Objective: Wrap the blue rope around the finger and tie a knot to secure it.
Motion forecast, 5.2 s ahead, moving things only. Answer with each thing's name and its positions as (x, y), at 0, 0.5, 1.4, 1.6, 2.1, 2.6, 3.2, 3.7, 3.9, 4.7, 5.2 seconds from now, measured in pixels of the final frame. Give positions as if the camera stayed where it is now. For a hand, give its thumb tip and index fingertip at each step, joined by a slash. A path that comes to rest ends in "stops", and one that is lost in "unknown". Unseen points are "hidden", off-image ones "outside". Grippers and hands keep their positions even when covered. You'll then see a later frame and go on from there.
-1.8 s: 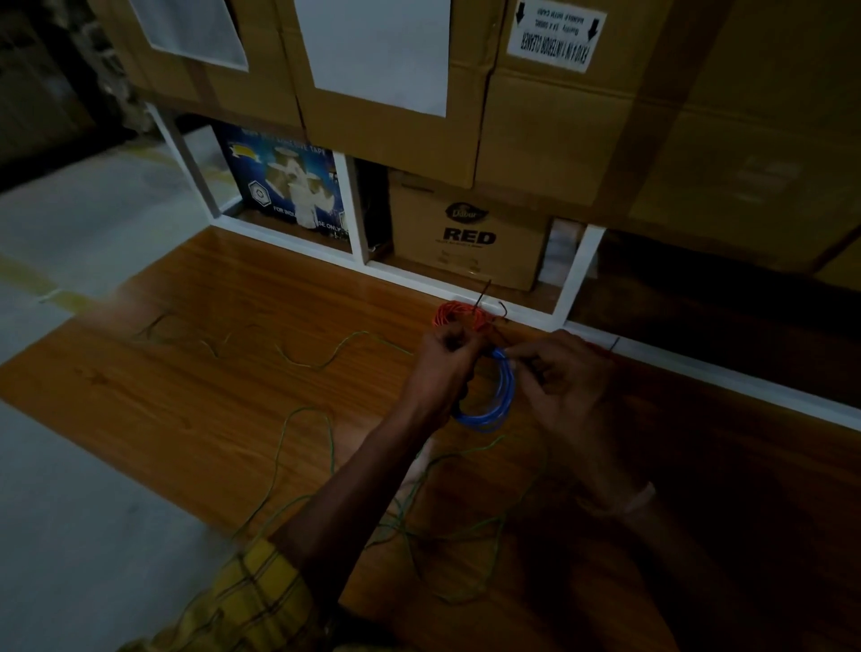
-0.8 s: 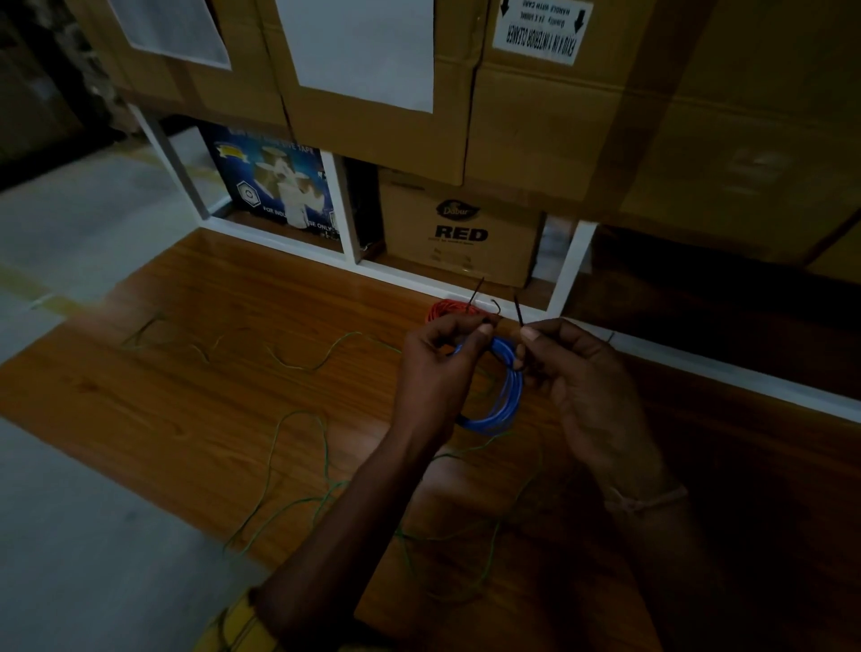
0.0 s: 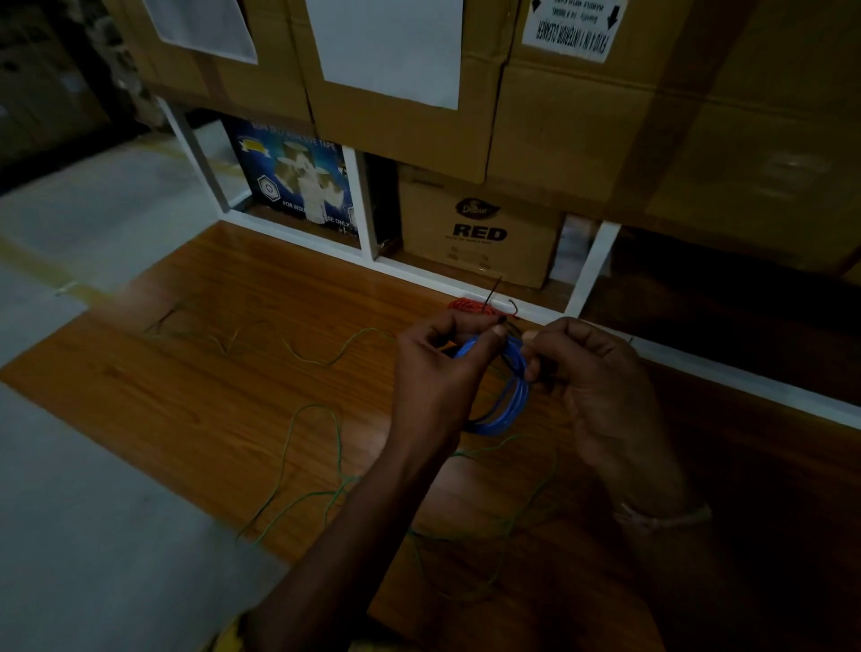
blue rope coil: (498, 386) (497, 385) (499, 383) (501, 383) (503, 382) (503, 381) (502, 390) (499, 395) (488, 404) (490, 376) (479, 357)
black zip tie: (513, 333) (513, 333) (523, 331) (526, 331) (530, 338) (534, 339) (534, 360) (534, 361) (527, 342) (528, 333) (532, 324)
left hand: (493, 334)/(492, 329) (495, 334)/(492, 330) (507, 340)/(507, 330) (509, 341)/(509, 332) (512, 347)/(515, 338) (513, 347)/(514, 336) (514, 355)/(513, 348) (511, 356)/(510, 352) (499, 355)/(494, 356) (478, 322)/(476, 335) (468, 302)/(465, 319)
right hand: (527, 333)/(530, 355) (526, 334)/(526, 352) (536, 340)/(539, 350) (540, 342)/(543, 352) (540, 348)/(537, 356) (547, 356)/(544, 358) (570, 317)/(564, 302) (532, 332)/(531, 338) (542, 314)/(543, 321) (560, 295)/(562, 302) (569, 285)/(563, 288)

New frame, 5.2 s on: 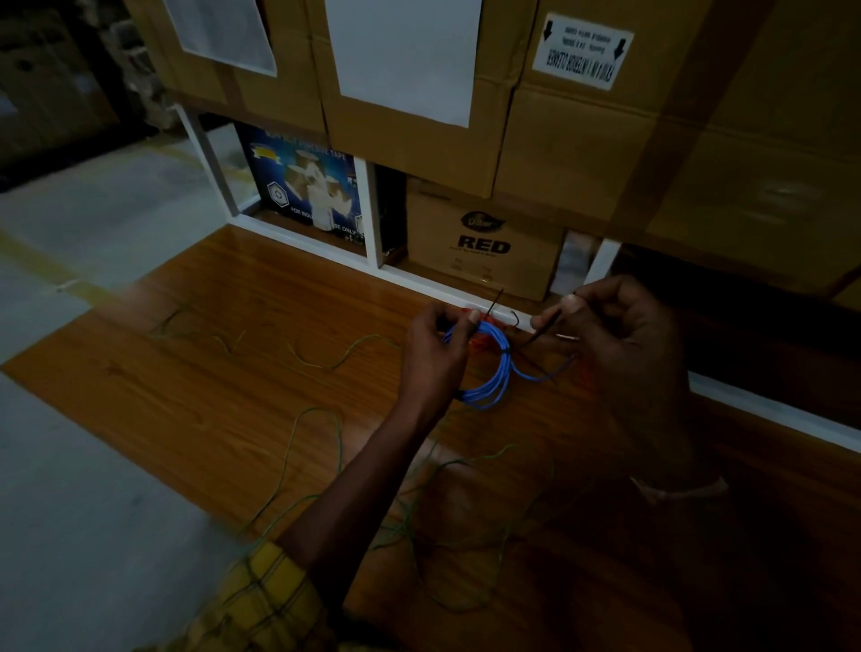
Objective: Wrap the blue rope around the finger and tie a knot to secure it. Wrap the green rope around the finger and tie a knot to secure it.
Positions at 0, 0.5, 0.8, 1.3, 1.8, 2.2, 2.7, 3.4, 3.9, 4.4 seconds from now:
blue rope coil: (482, 366) (499, 372) (517, 379) (561, 371) (543, 354) stops
green rope: (406, 511) (406, 511) (406, 511) (406, 511) (412, 517) (407, 515) (343, 466) (318, 448) (312, 440) (324, 446)
black zip tie: (535, 335) (562, 346) (557, 347) (599, 341) (586, 345) stops
left hand: (474, 312)/(470, 328) (487, 326)/(488, 341) (489, 349)/(498, 355) (532, 354)/(544, 360) (491, 368)/(500, 362) (424, 360)/(434, 357) (296, 350)/(303, 355) (276, 367)/(277, 368) (199, 321)/(205, 341) (221, 334)/(225, 353)
right hand: (573, 299)/(567, 301) (558, 380)/(548, 372) (561, 395)/(547, 382) (582, 370)/(583, 366) (574, 362)/(567, 355) (479, 376)/(481, 355) (349, 356)/(352, 343) (302, 349)/(290, 327) (336, 361)/(321, 359) (323, 350)/(314, 351)

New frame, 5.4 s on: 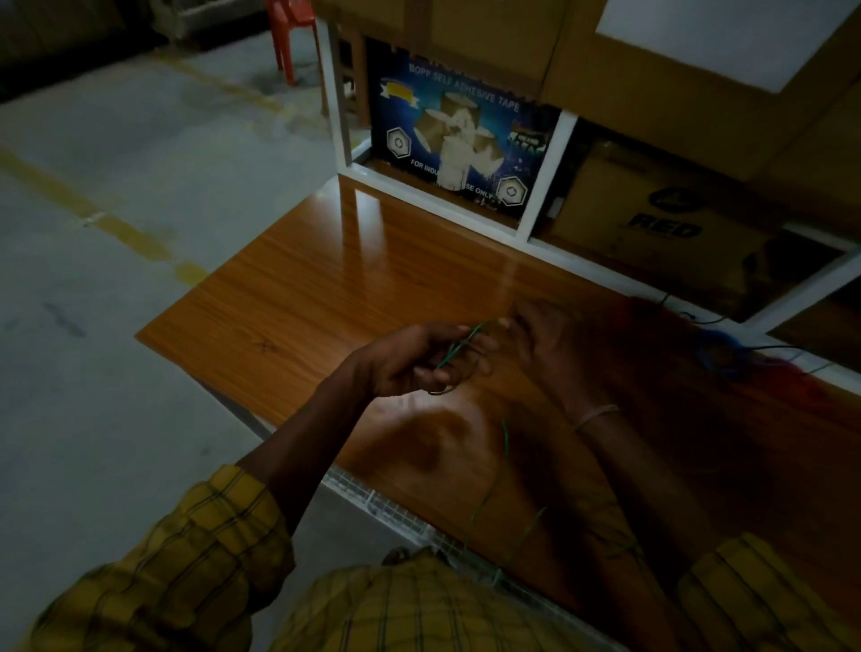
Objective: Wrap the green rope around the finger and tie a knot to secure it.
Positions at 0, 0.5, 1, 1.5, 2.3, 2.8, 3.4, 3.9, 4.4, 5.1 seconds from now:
green rope: (503, 430) (547, 410) (571, 389) (625, 335) (626, 319) (643, 338) (618, 283) (605, 271) (632, 297) (628, 282)
left hand: (465, 329)/(491, 349) (549, 263)/(567, 274) (572, 245)/(583, 259) (638, 306)/(655, 331) (621, 281)/(632, 291) (657, 316)/(674, 346) (635, 235)/(661, 256) (635, 219)/(660, 239) (671, 257)/(691, 282) (632, 289)/(628, 303)
right hand: (517, 318)/(522, 328) (562, 373)/(556, 350) (606, 394)/(584, 409) (706, 272)/(692, 280) (659, 425)/(649, 423) (762, 293)/(727, 305) (614, 383)/(607, 354) (608, 405)/(587, 395) (618, 375)/(608, 374) (717, 355)/(695, 377)

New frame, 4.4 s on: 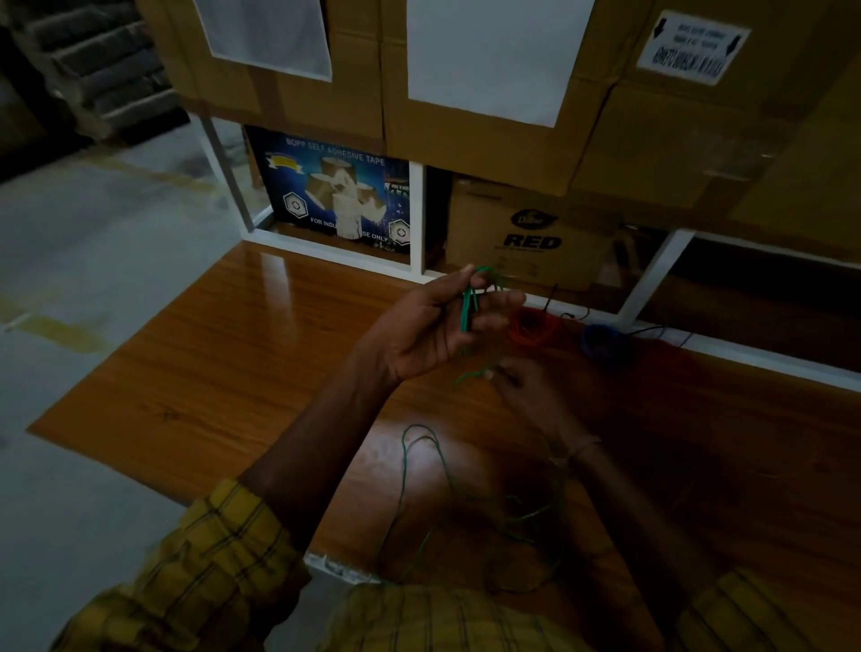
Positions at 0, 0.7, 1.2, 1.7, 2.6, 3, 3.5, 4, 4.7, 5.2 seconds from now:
green rope: (468, 307) (456, 294) (484, 316) (504, 328) (478, 334) (468, 313) (445, 272) (459, 309) (491, 339) (449, 284)
left hand: (473, 268)/(484, 286) (466, 299)/(473, 313) (491, 335)/(490, 353) (501, 330)/(506, 351) (473, 325)/(485, 350) (465, 282)/(500, 302) (453, 277)/(463, 286) (471, 320)/(471, 336) (482, 332)/(502, 356) (450, 260)/(467, 269)
right hand: (488, 377)/(482, 379) (528, 342)/(516, 365) (548, 285)/(535, 310) (522, 310)/(514, 315) (549, 294)/(550, 302) (497, 338)/(485, 347) (471, 384)/(456, 391) (541, 285)/(521, 316) (532, 260)/(525, 284) (452, 367)/(445, 398)

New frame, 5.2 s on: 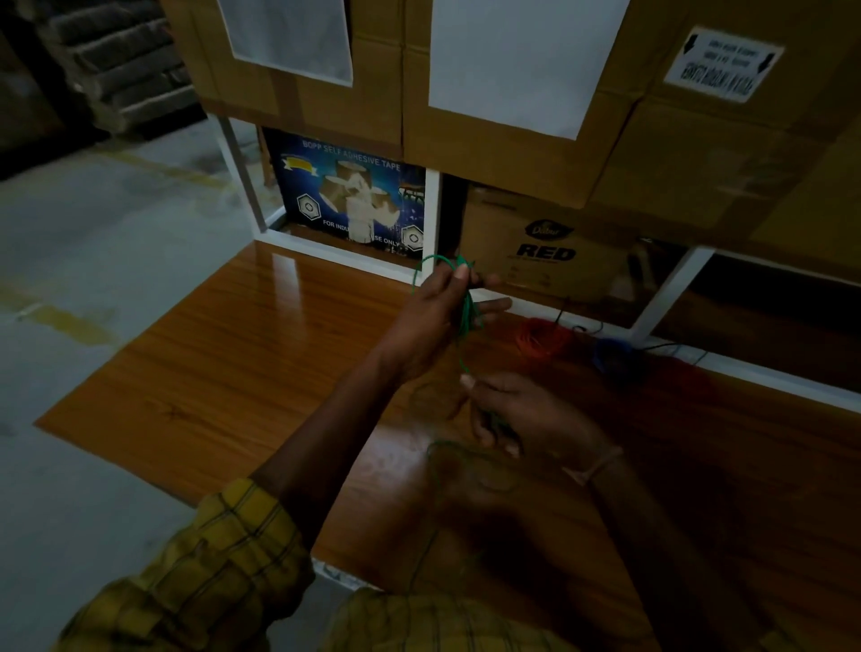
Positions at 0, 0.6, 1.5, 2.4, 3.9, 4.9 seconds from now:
green rope: (464, 296) (481, 337) (461, 286) (467, 318) (456, 324) (483, 358)
left hand: (467, 272)/(483, 281) (478, 324)/(491, 348) (474, 295)/(482, 294) (459, 278)/(490, 285) (423, 275)/(486, 298) (424, 284)/(528, 350)
right hand: (464, 381)/(456, 412) (575, 286)/(554, 307) (506, 376)/(490, 384) (470, 363)/(456, 384) (452, 411)/(444, 423) (501, 366)/(489, 372)

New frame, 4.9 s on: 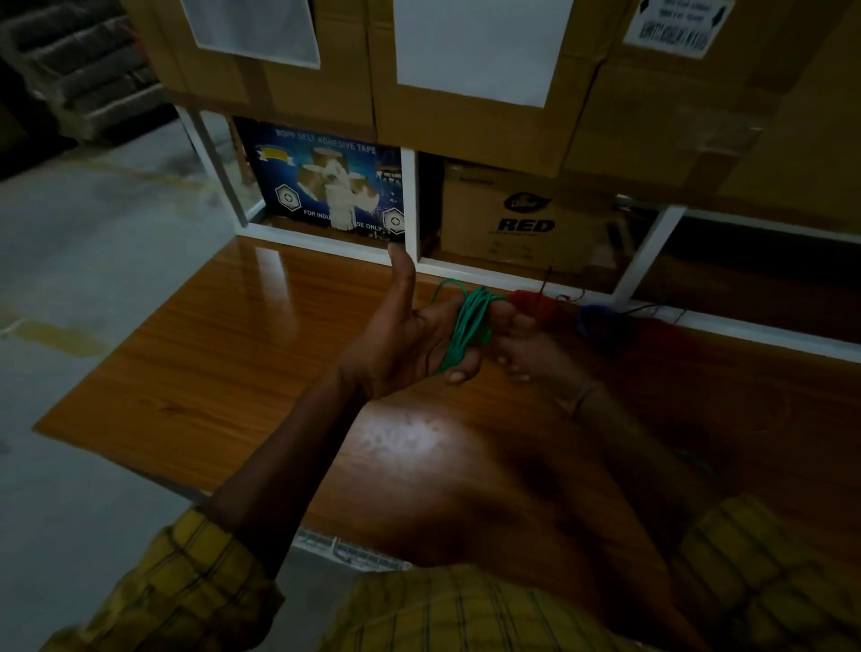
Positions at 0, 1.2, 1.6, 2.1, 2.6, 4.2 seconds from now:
green rope: (468, 325) (476, 331) (444, 297) (468, 341) (461, 288) (410, 287)
left hand: (403, 254)/(509, 312) (419, 258)/(515, 320) (401, 246)/(469, 274) (425, 280)/(499, 340) (391, 229)/(494, 263) (374, 245)/(424, 274)
right hand: (487, 335)/(476, 341) (491, 330)/(479, 336) (451, 389)/(452, 403) (509, 255)/(511, 264) (451, 368)/(445, 392) (436, 367)/(443, 381)

